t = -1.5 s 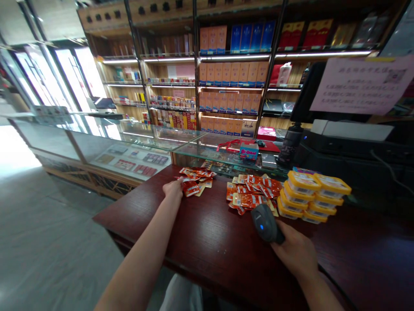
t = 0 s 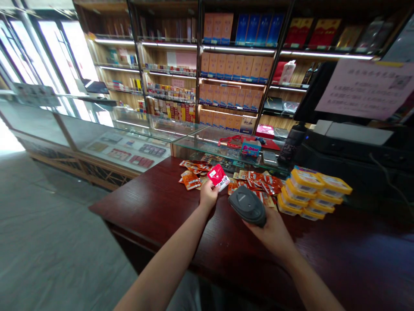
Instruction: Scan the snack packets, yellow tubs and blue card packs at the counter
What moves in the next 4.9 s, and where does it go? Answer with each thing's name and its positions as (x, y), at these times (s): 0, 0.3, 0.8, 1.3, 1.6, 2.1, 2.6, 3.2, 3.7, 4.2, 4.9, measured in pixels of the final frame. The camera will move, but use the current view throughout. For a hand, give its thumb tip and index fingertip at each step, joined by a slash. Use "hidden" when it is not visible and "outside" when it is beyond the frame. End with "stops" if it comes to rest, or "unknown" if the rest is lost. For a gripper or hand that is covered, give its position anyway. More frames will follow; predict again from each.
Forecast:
black barcode scanner: (248, 206) (248, 206) (256, 212) (261, 217) (260, 216) (261, 218) (260, 219) (253, 211) (243, 200) (243, 200) (258, 217)
red and white snack packet: (219, 178) (220, 178) (220, 176) (226, 183) (232, 182) stops
orange snack packet: (190, 180) (190, 180) (190, 180) (190, 180) (190, 180) (187, 175) (185, 173) (210, 180) (210, 179) (212, 179) (221, 182)
left hand: (220, 187)/(220, 184) (221, 186)/(221, 184) (222, 187)/(222, 182) (227, 183)/(225, 183) (230, 184)/(231, 188) (206, 176)/(201, 173) (190, 179)/(178, 169) (207, 177)/(208, 186) (210, 182)/(212, 182) (210, 182)/(212, 184) (219, 180)/(214, 180)
right hand: (244, 219)/(241, 210) (245, 219)/(241, 210) (264, 225)/(260, 215) (271, 228)/(267, 216) (270, 228)/(267, 218) (271, 230)/(266, 219) (270, 230)/(266, 219) (258, 225)/(254, 214) (235, 213)/(237, 211) (237, 212)/(238, 206) (269, 230)/(264, 217)

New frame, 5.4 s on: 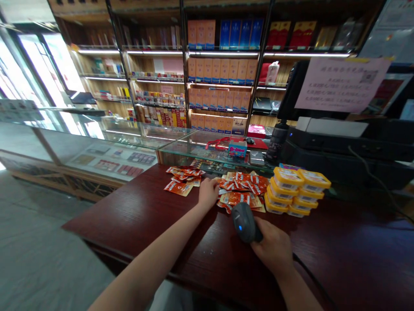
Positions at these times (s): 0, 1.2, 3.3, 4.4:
black barcode scanner: (244, 222) (243, 228) (225, 207) (241, 221)
orange snack packet: hidden (174, 170) (196, 186) (221, 179)
left hand: (218, 187)/(220, 187) (185, 167)/(188, 167) (202, 194)/(200, 188) (220, 185)/(223, 184)
right hand: (255, 234)/(251, 222) (255, 238)/(248, 225) (222, 219)/(223, 210) (254, 232)/(246, 219)

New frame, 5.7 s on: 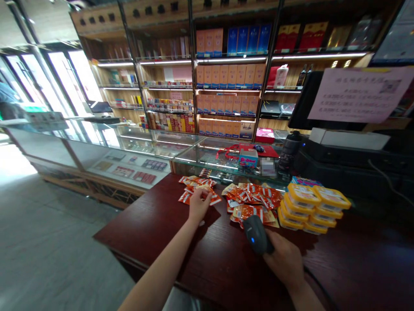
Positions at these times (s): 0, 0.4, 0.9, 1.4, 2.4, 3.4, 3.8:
black barcode scanner: (256, 234) (249, 223) (234, 219) (240, 225) (253, 237) stops
orange snack packet: (209, 195) (209, 200) (209, 200) (209, 200) (239, 189) (232, 190) (232, 190)
left hand: (209, 194)/(209, 195) (213, 204)/(205, 192) (213, 204)/(205, 196) (214, 204)/(206, 197) (240, 192)/(239, 191) (209, 189)/(211, 187) (201, 187)/(206, 181)
right hand: (267, 245)/(262, 232) (248, 237)/(248, 226) (228, 233)/(230, 227) unknown

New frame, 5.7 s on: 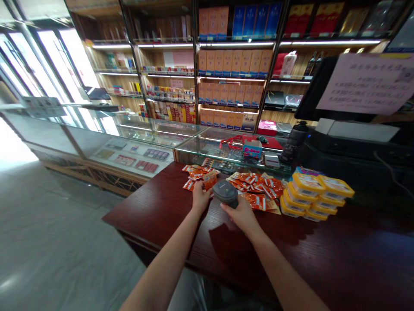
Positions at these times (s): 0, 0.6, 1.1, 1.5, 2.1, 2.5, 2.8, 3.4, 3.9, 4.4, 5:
black barcode scanner: hidden (237, 216) (246, 213) (246, 212) (246, 212) (246, 212) (246, 212) (245, 213) (244, 213) (232, 195) (235, 197)
orange snack packet: (210, 180) (215, 182) (243, 177) (239, 174) (236, 177) (236, 177) (236, 177) (236, 177) hidden hidden hidden
orange snack packet: hidden hidden hidden hidden hidden (212, 171) (210, 170) (208, 170) (213, 180) stops
left hand: (211, 188)/(208, 186) (216, 183)/(213, 184) (241, 175)/(242, 175) (246, 185)/(248, 178) (217, 176)/(216, 172) (213, 172)/(213, 174) (212, 168)/(211, 170) (214, 170)/(214, 172) (215, 186)/(210, 183) (215, 189)/(213, 182) (215, 189)/(213, 183)

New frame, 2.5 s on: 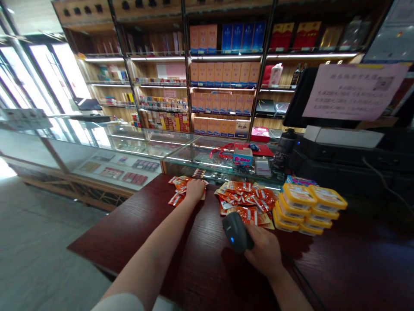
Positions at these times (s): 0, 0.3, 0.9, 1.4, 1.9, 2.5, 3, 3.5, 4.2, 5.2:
black barcode scanner: (235, 232) (236, 232) (234, 233) (234, 233) (219, 213) (223, 216) (233, 233) (237, 234) (241, 234) (241, 236)
orange snack packet: (201, 184) (198, 183) (196, 183) (201, 195) (199, 195) (201, 197) (201, 195) (231, 203) (233, 204) hidden
orange snack packet: hidden hidden hidden hidden hidden hidden (182, 201) (182, 201) (182, 201) (201, 200)
left hand: (202, 185)/(203, 187) (201, 181)/(200, 183) (202, 184)/(203, 185) (203, 202)/(198, 198) (204, 205)/(201, 197) (204, 205)/(201, 198) (203, 203)/(202, 197) (225, 199)/(223, 199) (226, 204)/(228, 201) (195, 199)/(188, 197)
right hand: (244, 241)/(241, 227) (244, 242)/(241, 229) (243, 243)/(239, 229) (242, 245)/(237, 230) (214, 229)/(216, 220) (217, 230)/(218, 224) (243, 247)/(239, 231) (247, 246)/(244, 230) stops

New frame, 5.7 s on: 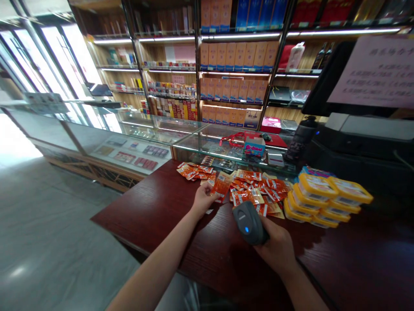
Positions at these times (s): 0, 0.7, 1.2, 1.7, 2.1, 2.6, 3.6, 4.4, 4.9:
black barcode scanner: (249, 223) (242, 217) (239, 224) (250, 221) (251, 218) (250, 219) (253, 219) (250, 221) (248, 222)
orange snack packet: (221, 187) (213, 185) (215, 184) (239, 187) (245, 182) (247, 189) stops
orange snack packet: hidden hidden hidden (207, 177) (207, 177) (207, 177) (207, 177) (207, 184) (212, 187)
left hand: (221, 196)/(214, 192) (222, 193)/(217, 185) (221, 193)/(217, 184) (236, 190)/(234, 182) (241, 186)/(243, 183) (245, 191)/(239, 178) (244, 208)/(241, 183) (208, 189)/(202, 186) (218, 188)/(214, 187)
right hand: (255, 234)/(251, 218) (239, 231)/(237, 216) (247, 237)/(243, 224) (259, 230)/(255, 218) (259, 229)/(256, 216) (259, 230)/(255, 216) (260, 230)/(257, 217) (259, 232)/(255, 219) (256, 235)/(252, 224)

